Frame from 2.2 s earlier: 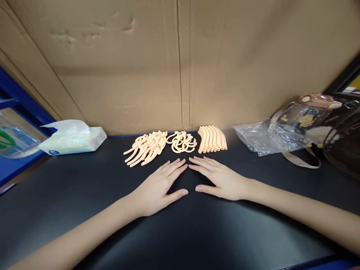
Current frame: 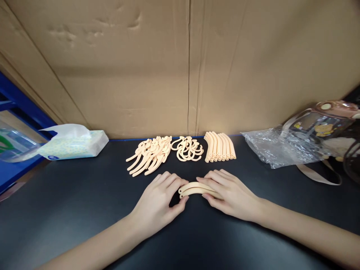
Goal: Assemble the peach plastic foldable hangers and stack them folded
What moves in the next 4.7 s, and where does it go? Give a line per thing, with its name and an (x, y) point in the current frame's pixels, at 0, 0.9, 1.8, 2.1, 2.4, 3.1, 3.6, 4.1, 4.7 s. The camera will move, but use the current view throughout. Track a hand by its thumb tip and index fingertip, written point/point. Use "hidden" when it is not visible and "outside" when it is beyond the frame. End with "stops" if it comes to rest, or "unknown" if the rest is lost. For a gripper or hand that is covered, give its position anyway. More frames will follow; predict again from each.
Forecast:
long curved peach hanger arm: (200, 191) (199, 192) (205, 211) (206, 212) (204, 211) (202, 213) (202, 215) stops
long curved peach hanger arm: (199, 185) (198, 187) (201, 203) (201, 204) (200, 203) (199, 205) (199, 208) stops
peach hanger hook: hidden hidden hidden hidden (191, 161) (209, 184) (209, 186) stops
left hand: (185, 195)/(189, 189) (184, 197)/(187, 193) (191, 214)/(186, 207) (190, 212)/(185, 208) (187, 212)/(188, 206) (188, 221)/(190, 210) (189, 223)/(191, 212) (185, 201)/(189, 194) (140, 171)/(134, 170)
right hand: (205, 193)/(197, 181) (205, 196)/(197, 188) (192, 161)/(194, 160) (190, 158)/(192, 160) (197, 164)/(196, 167) (217, 193)/(221, 195) (218, 195)/(221, 195) (219, 191)/(219, 193) (219, 187)/(219, 191)

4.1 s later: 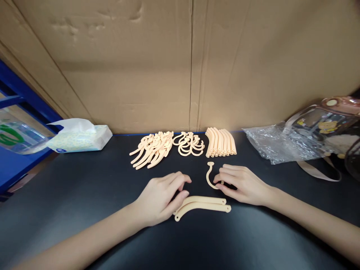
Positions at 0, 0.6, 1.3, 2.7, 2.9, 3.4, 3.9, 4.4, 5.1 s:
notched peach hanger extension: hidden hidden hidden (158, 158) (164, 164) (180, 176) (176, 174) (177, 173) (180, 180)
notched peach hanger extension: hidden hidden hidden (159, 161) (166, 166) (181, 180) (181, 179) (182, 182) (182, 182)
left hand: (185, 192)/(190, 186) (143, 164)/(137, 163) (144, 166)/(139, 168) (149, 163)/(143, 165) (159, 173)/(154, 171) (166, 188)/(164, 188) (169, 185)/(168, 180) (168, 179)/(168, 180) (171, 185)/(175, 177)
right hand: (218, 184)/(218, 186) (218, 180)/(218, 185) (218, 179)/(217, 184) (218, 179)/(217, 183) (218, 179)/(216, 183) (218, 179)/(216, 182) (218, 179)/(214, 180) stops

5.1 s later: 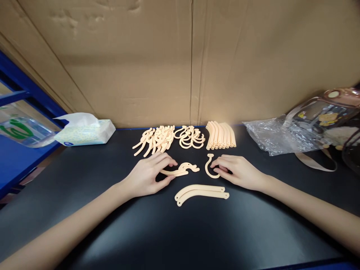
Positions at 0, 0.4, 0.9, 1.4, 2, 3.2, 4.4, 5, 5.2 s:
peach hanger hook: (207, 170) (207, 170) (207, 170) (207, 170) (207, 169) (211, 173) (218, 164) (219, 155) (214, 154)
left hand: (173, 174)/(177, 167) (175, 176)/(188, 169) (176, 176)/(188, 170) (176, 176)/(188, 168) (176, 176)/(187, 170) (177, 177)/(189, 174) (176, 172)/(186, 166) (177, 173)/(185, 168) (180, 179)/(184, 171)
right hand: (217, 169)/(213, 169) (217, 169)/(212, 169) (217, 169)/(212, 169) (217, 169)/(212, 169) (218, 164)/(213, 162) (218, 163)/(212, 162) (219, 161)/(218, 163) (217, 161)/(219, 166) (214, 167)/(218, 170)

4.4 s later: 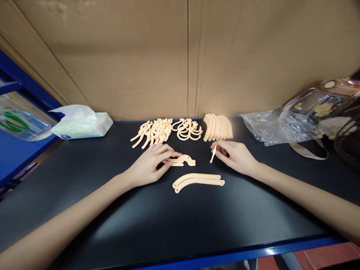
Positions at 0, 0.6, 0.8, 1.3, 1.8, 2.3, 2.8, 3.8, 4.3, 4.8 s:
long curved peach hanger arm: (199, 181) (199, 181) (199, 181) (200, 183) (217, 207) (166, 173) (166, 169) (180, 173) stops
peach hanger hook: (213, 154) (214, 144) (209, 142) (210, 144) (209, 144) (208, 152) stops
left hand: (172, 161)/(183, 156) (174, 163)/(182, 157) (177, 167)/(181, 160) (186, 195)/(181, 191) (190, 192)/(185, 192) (173, 154)/(181, 163) (183, 176)/(189, 166) (190, 180)/(196, 172) (187, 181)/(198, 172) (187, 179)/(198, 172)
right hand: (215, 151)/(214, 152) (212, 150)/(215, 155) (210, 155)/(213, 159) (210, 157)/(212, 156) (209, 158)/(210, 154) (208, 167)/(208, 162) (207, 166)/(206, 161) (205, 163)/(208, 156) (204, 167)/(208, 161) (203, 168)/(209, 161)

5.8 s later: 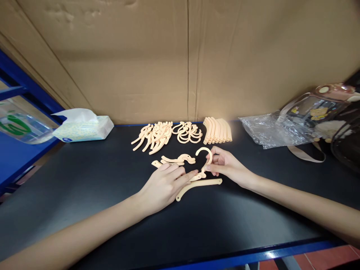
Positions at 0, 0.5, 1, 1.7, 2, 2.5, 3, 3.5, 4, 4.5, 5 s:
long curved peach hanger arm: (179, 175) (175, 173) (170, 161) (163, 182) (163, 187) (161, 187) (161, 188) (163, 192) (162, 192) (165, 192) (160, 187)
long curved peach hanger arm: (198, 183) (198, 183) (199, 182) (202, 171) (202, 171) (202, 171) (202, 171) (202, 173) (202, 177) (205, 181) (208, 183)
peach hanger hook: (209, 156) (213, 158) (176, 136) (176, 146) (182, 149) (183, 149) (183, 150) (188, 155) (186, 157) (188, 158) (198, 159)
left hand: (190, 181)/(197, 172) (187, 176)/(194, 168) (179, 161)/(177, 149) (182, 160)/(178, 168) (185, 166)/(190, 165) (184, 170)/(190, 165) (184, 169)/(191, 165) (188, 178)/(192, 176) (188, 179)/(189, 177) (187, 181)/(190, 178) (185, 180)/(192, 178)
right hand: (203, 168)/(211, 161) (202, 170)/(209, 165) (200, 184)/(199, 182) (205, 172)/(199, 172) (204, 172)/(200, 172) (205, 172)/(200, 170) (205, 173)/(201, 170) (204, 175)/(202, 173) (202, 177)/(203, 174) (200, 184)/(209, 181) (199, 185)/(219, 183)

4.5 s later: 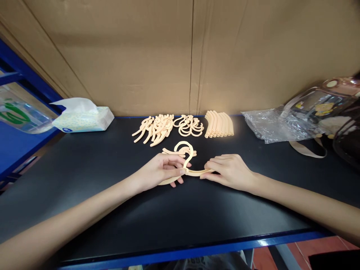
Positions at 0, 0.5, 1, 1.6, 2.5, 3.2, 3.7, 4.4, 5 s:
long curved peach hanger arm: (166, 181) (161, 178) (162, 173) (163, 172) (163, 171) (194, 179) (199, 175) (200, 174) (203, 171)
long curved peach hanger arm: (205, 173) (209, 174) (211, 173) (210, 172) (206, 156) (208, 147) (205, 155) (202, 159) (201, 158)
peach hanger hook: (190, 149) (199, 151) (201, 152) (201, 153) (201, 153) (203, 150) (201, 160) (200, 164) (205, 162)
left hand: (189, 172)/(191, 169) (186, 171)/(193, 170) (190, 175)/(192, 163) (191, 176)/(192, 165) (193, 177)/(190, 170) (194, 182)/(195, 176) (187, 173)/(197, 169) (189, 170)/(193, 170) (188, 171)/(196, 169)
right hand: (201, 175)/(210, 172) (200, 177)/(219, 175) (200, 177)/(219, 176) (200, 176)/(218, 175) (206, 169)/(201, 164) (210, 157)/(208, 159) (213, 159)/(203, 152) (208, 161)/(199, 158) (210, 158)/(204, 155)

